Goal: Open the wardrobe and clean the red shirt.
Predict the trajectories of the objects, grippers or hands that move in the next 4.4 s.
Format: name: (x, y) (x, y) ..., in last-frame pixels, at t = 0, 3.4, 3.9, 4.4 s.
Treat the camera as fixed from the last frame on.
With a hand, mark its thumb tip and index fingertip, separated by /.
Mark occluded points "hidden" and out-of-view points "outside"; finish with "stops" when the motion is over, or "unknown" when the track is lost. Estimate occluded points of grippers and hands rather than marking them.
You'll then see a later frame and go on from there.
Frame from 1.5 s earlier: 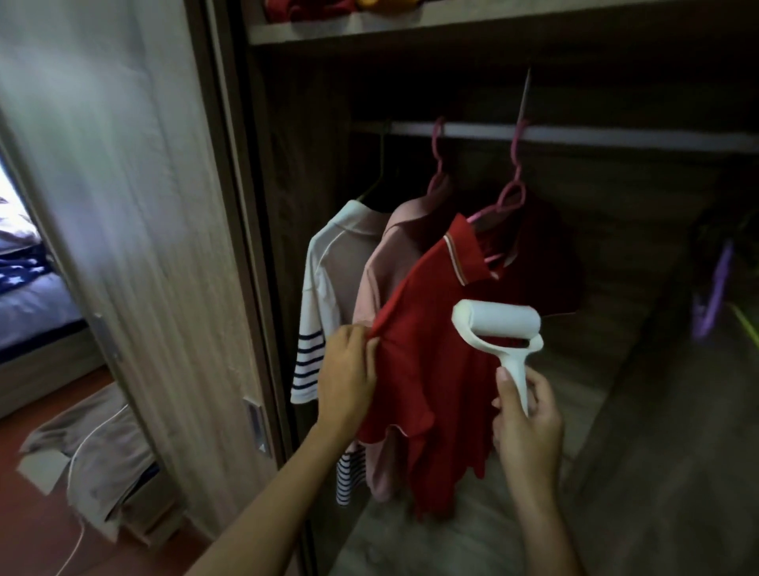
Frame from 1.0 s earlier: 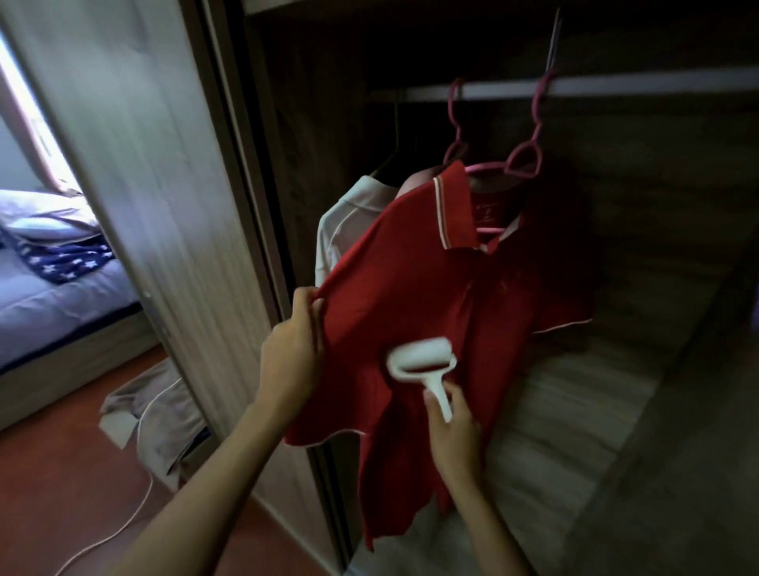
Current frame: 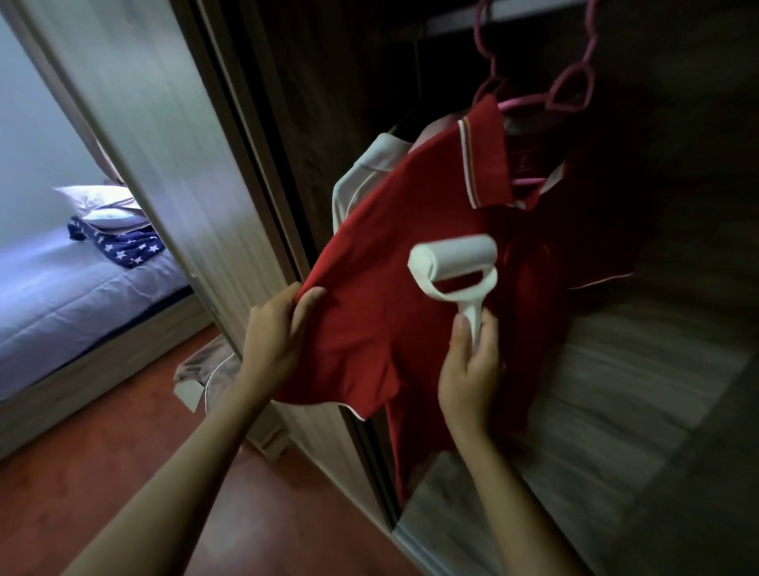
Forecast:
white lint roller: (455, 272) (512, 328) (437, 341) (439, 348)
red polo shirt with white trim: (451, 291) hidden (485, 279) (471, 282)
right hand: (463, 319)/(457, 318) (518, 351)/(520, 346) (443, 373)/(451, 366) (443, 394)/(454, 374)

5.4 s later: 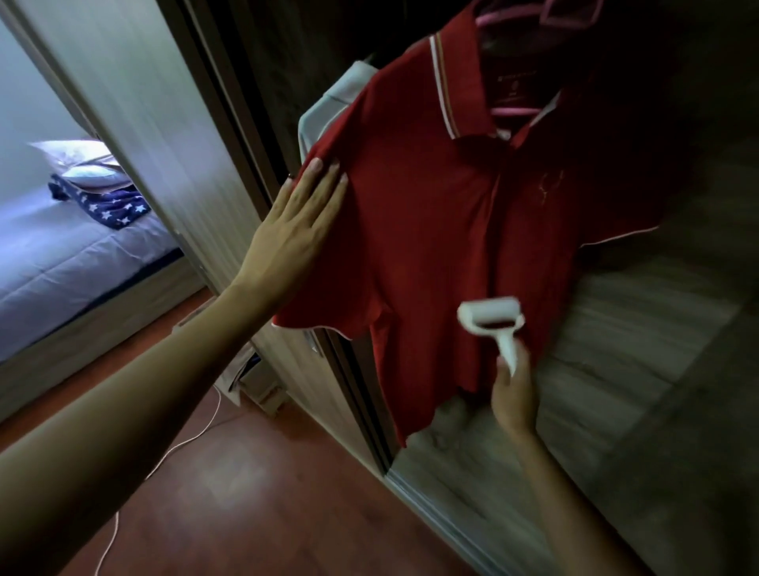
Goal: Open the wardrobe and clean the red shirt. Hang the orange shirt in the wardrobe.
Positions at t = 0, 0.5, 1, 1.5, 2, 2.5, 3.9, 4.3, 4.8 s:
white lint roller: (493, 321) (499, 347) (522, 238) (448, 263) (450, 354) (495, 301) hidden hidden hidden
red polo shirt with white trim: (463, 232) (457, 225) (469, 226) (480, 221) (488, 233) (495, 242) hidden hidden (554, 114)
left hand: (323, 228)/(340, 174) (321, 234)/(337, 175) (331, 235)/(346, 180) (335, 234)/(350, 182) (352, 242)/(367, 188) (358, 279)/(395, 218) unknown
right hand: (501, 359)/(513, 338) (512, 370)/(515, 353) (526, 286)/(540, 265) (466, 311)/(478, 286) (470, 386)/(475, 362) (502, 349)/(508, 355) unknown

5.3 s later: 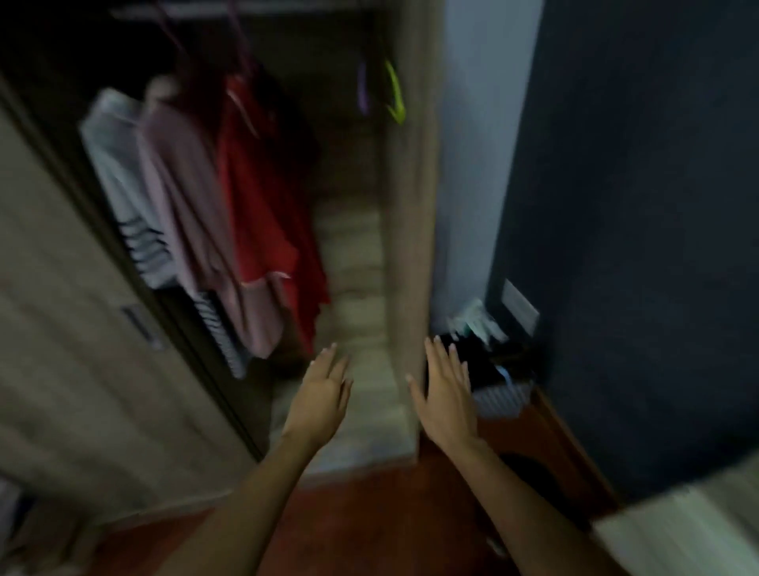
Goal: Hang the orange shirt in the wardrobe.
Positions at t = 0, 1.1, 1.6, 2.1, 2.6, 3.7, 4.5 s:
left hand: (350, 377)/(346, 352) outside outside outside outside outside outside
right hand: (409, 375)/(430, 338) outside outside outside outside outside outside

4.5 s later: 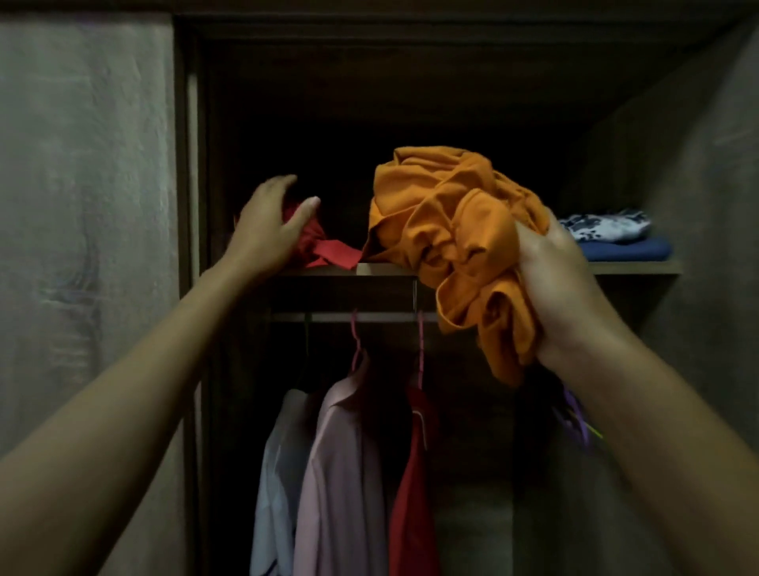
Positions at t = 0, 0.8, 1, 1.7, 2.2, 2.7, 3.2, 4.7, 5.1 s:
orange T-shirt: (463, 243) outside outside outside outside outside outside outside outside
red shirt with yellow trim: (311, 241) (289, 238) stops
left hand: (314, 201)/(292, 172) (533, 484)/(549, 492) (457, 452)/(476, 462) (333, 360)/(353, 404) (366, 358)/(374, 374) outside (397, 511)/(421, 530) (346, 479)/(359, 473) (323, 435)/(334, 455)
right hand: (476, 208)/(485, 191) outside/(698, 564) outside (460, 563)/outside (376, 530)/(350, 525) (497, 386)/(476, 382) outside/(453, 557) (487, 548)/(462, 560) (541, 486)/(526, 509)

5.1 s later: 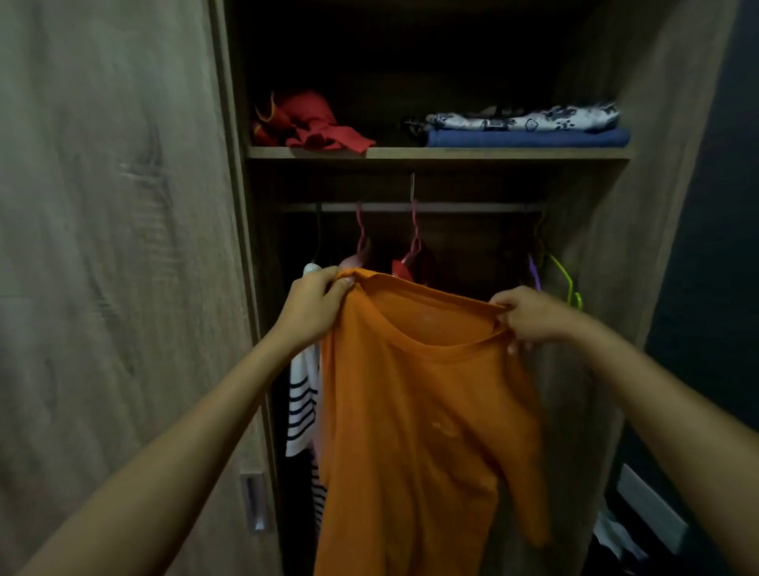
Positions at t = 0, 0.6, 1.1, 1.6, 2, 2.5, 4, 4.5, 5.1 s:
orange T-shirt: (417, 428) (429, 341) (439, 297) (423, 300) (397, 330) (379, 380) (454, 390) (472, 382) (489, 337)
purple plastic hanger: (535, 273) (534, 273) (490, 271) (474, 223) (464, 231) (433, 237) (472, 266) (514, 241) (478, 212)
left hand: (351, 270)/(359, 285) (455, 224)/(454, 238) (450, 218)/(448, 232) (428, 218)/(423, 234) (406, 232)/(397, 253) (384, 258)/(393, 280) (380, 289)/(382, 305) (460, 291)/(466, 305) (424, 292)/(417, 253)
right hand: (500, 310)/(488, 322) (529, 261)/(534, 251) (503, 237)/(501, 237) (485, 212)/(476, 225) (481, 213)/(482, 229) (459, 251)/(448, 270) (451, 243)/(457, 259) (464, 275)/(460, 293) (470, 243)/(460, 249)

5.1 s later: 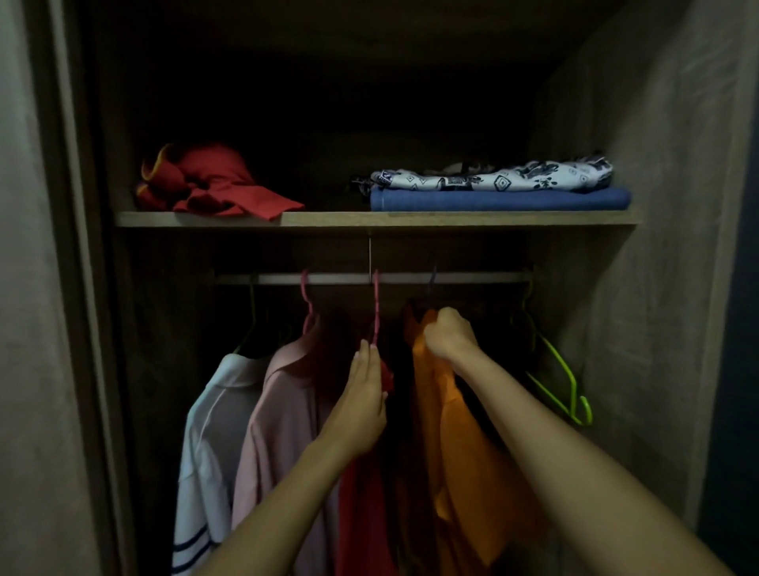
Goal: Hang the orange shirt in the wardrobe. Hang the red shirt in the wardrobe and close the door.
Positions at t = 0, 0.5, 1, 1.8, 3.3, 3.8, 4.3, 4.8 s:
orange T-shirt: (468, 463) (429, 474) (452, 458) stops
red shirt with yellow trim: (210, 184) (210, 184) (210, 184) (239, 207) outside outside outside outside
left hand: (378, 393)/(370, 340) (360, 411)/(363, 342) (276, 244)/(291, 182) (215, 137)/(209, 174) (197, 339)/(202, 341) (271, 333)/(303, 312) (249, 316)/(240, 314) (274, 410)/(277, 398)
right hand: (438, 327)/(427, 334) (435, 373)/(440, 340) (361, 262)/(355, 235) (236, 207)/(233, 183) (358, 459)/(335, 417) (336, 401)/(299, 377) (361, 341)/(331, 346) (329, 379)/(337, 361)

